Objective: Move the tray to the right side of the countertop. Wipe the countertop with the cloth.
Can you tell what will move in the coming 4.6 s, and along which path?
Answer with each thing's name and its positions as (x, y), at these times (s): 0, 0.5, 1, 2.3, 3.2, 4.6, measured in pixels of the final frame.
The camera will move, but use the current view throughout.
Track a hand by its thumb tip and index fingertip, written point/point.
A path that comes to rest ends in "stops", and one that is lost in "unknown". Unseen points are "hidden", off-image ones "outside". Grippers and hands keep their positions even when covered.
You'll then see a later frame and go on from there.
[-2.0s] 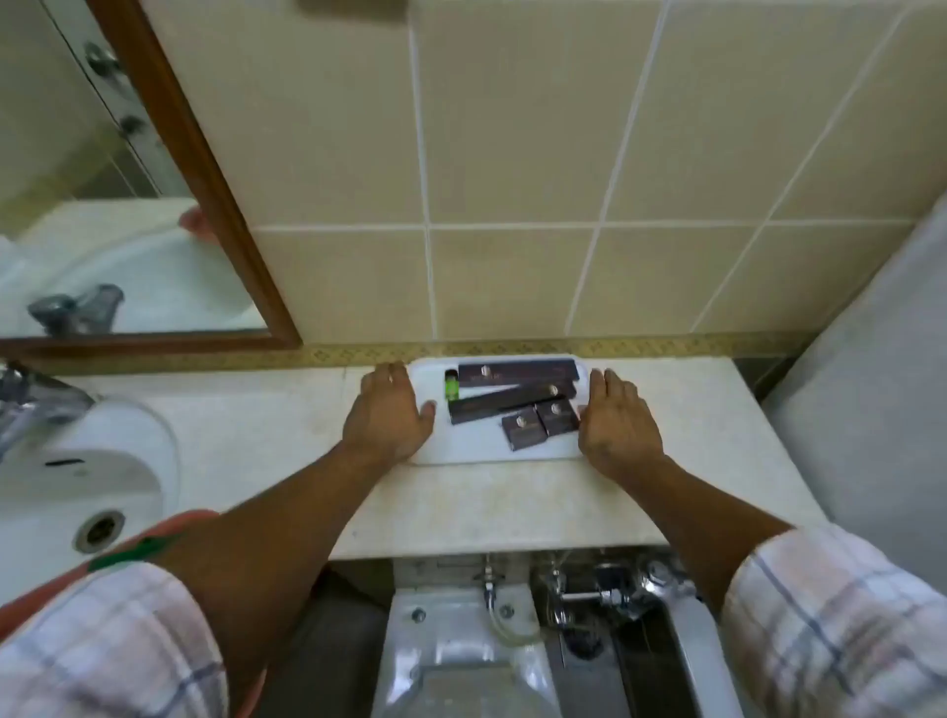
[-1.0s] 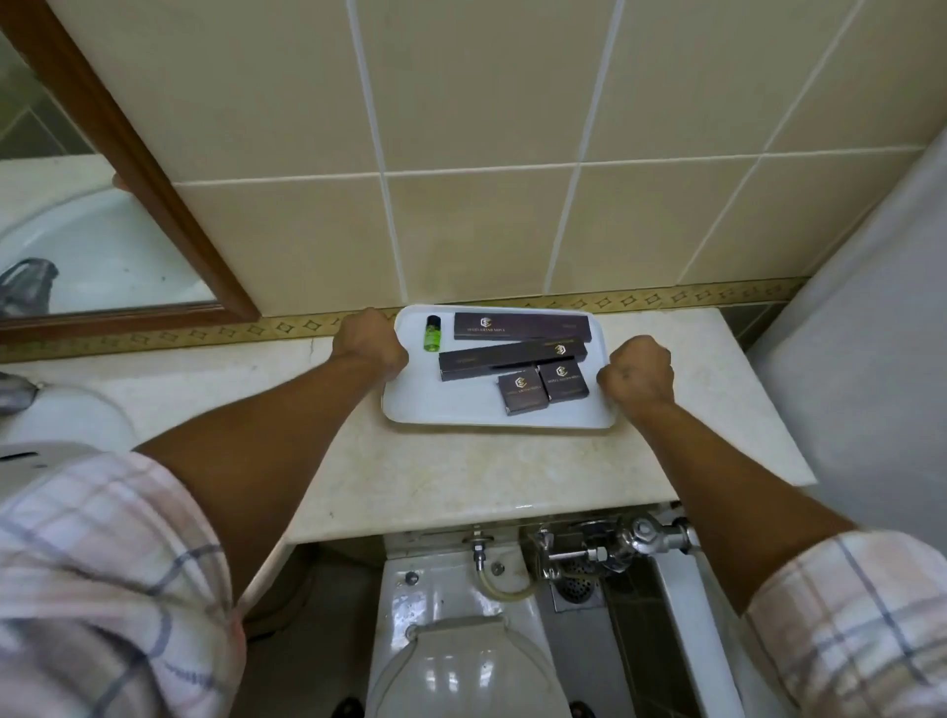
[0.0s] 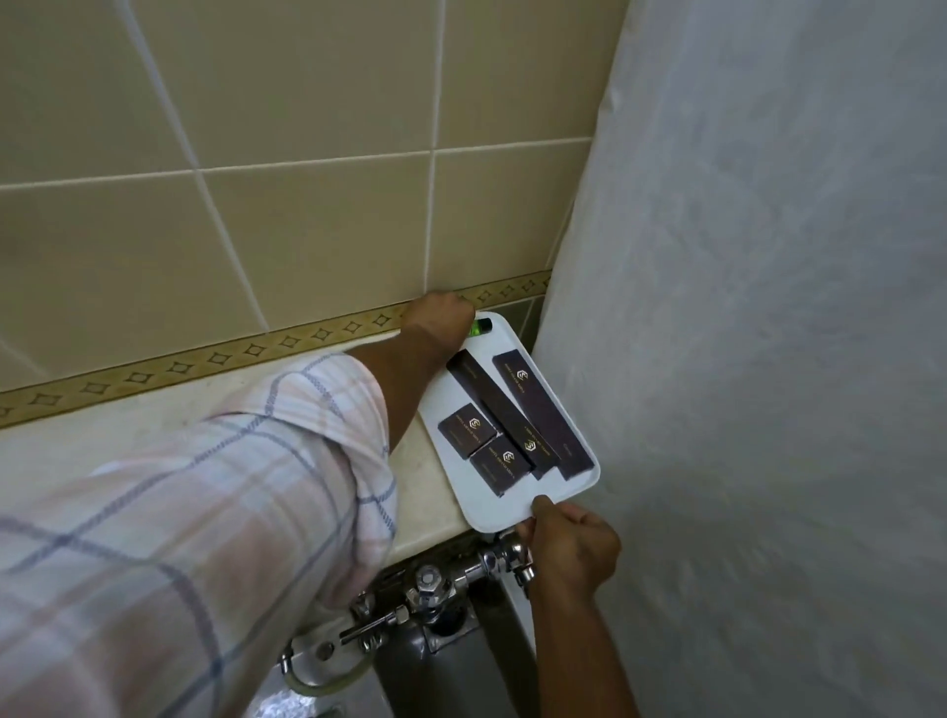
white tray with toiletries: (507, 422) (512, 416) (470, 418) stops
green cloth: (442, 457) (565, 411) (12, 527) (117, 599) hidden hidden
left hand: (447, 324)/(450, 321) (421, 326)/(432, 316) outside outside outside outside
right hand: (533, 502)/(545, 506) (551, 491)/(574, 502) outside outside (52, 486)/(119, 425) outside

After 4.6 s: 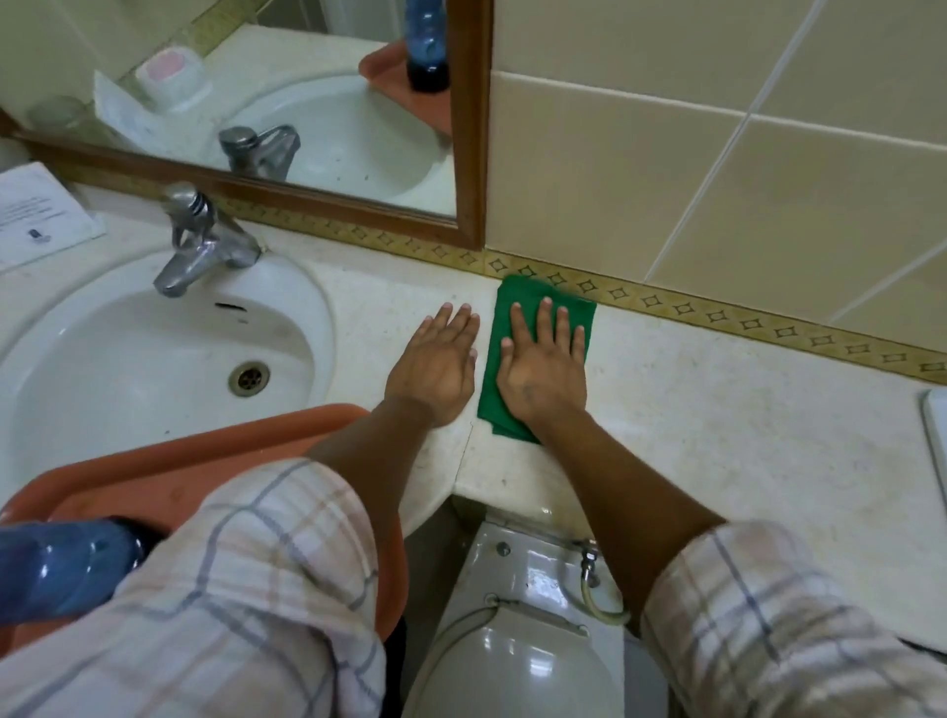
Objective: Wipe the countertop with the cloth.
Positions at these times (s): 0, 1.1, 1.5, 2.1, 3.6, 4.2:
left hand: (472, 347)/(473, 313) (551, 372)/(540, 332) (556, 372)/(546, 331) (553, 370)/(542, 331) (545, 367)/(543, 329) (544, 368)/(541, 332)
right hand: (507, 342)/(523, 307) (770, 469)/(780, 436) (830, 427)/(834, 394) (832, 421)/(839, 389) (640, 481)/(655, 437) (759, 509)/(780, 463)

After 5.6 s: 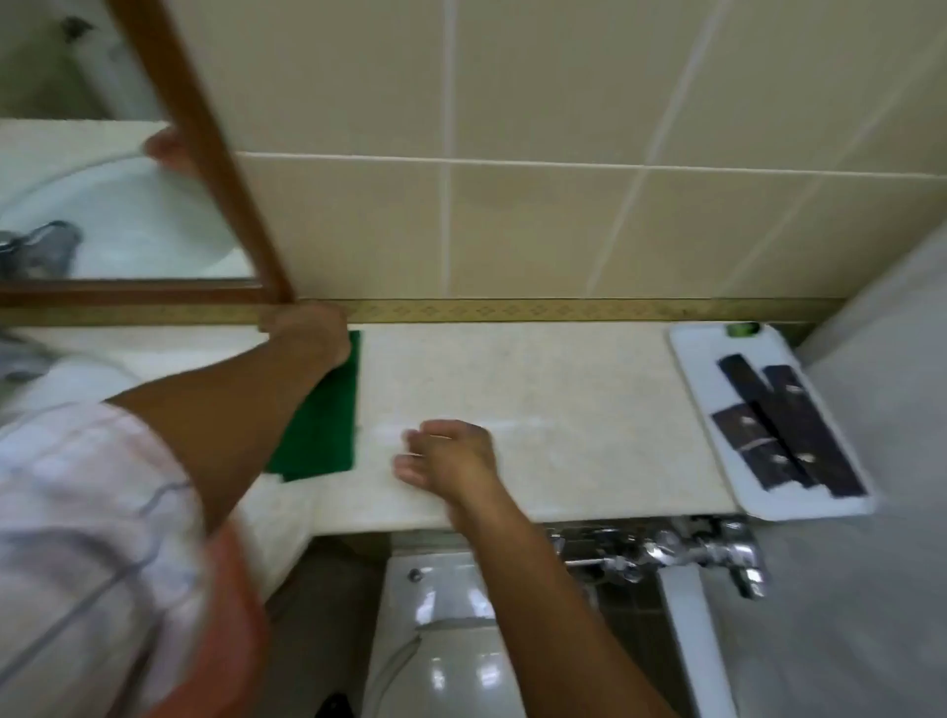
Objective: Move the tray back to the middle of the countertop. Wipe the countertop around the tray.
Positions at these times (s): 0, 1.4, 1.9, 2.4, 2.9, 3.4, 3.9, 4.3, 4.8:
white tray with toiletries: (769, 420) (567, 402) (517, 375) stops
left hand: (336, 340)/(328, 335) (442, 392)/(434, 388) (407, 386)/(394, 385) (320, 359)/(282, 353) (411, 378)/(440, 366) (661, 381)/(667, 347) (604, 478)/(635, 460) (604, 471)/(633, 453) (604, 478)/(635, 461)
right hand: (408, 444)/(417, 435) (662, 413)/(664, 417) (622, 373)/(623, 376) (303, 465)/(299, 437) (438, 516)/(426, 487) (736, 521)/(704, 473) (644, 373)/(641, 345) (745, 355)/(742, 332) (678, 418)/(679, 385)

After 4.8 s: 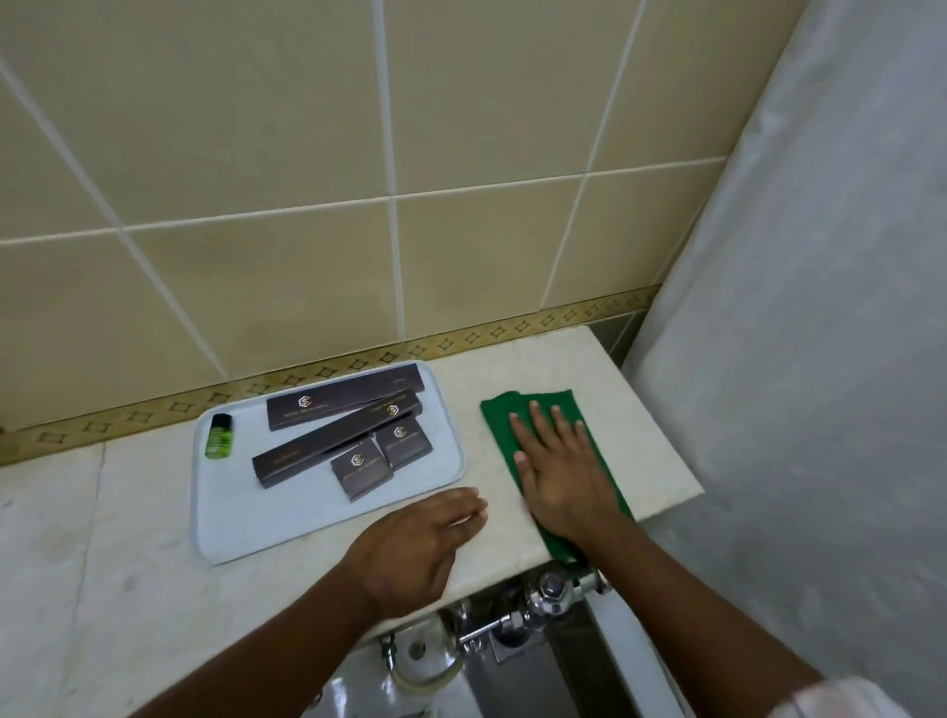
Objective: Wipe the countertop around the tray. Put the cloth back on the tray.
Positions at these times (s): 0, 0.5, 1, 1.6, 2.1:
left hand: (452, 547)/(483, 515) (449, 543)/(479, 510) (559, 439)/(536, 406) (198, 581)/(167, 567) outside
right hand: (521, 451)/(520, 411) (520, 445)/(519, 405) (590, 521)/(609, 544) (345, 487)/(347, 462) outside

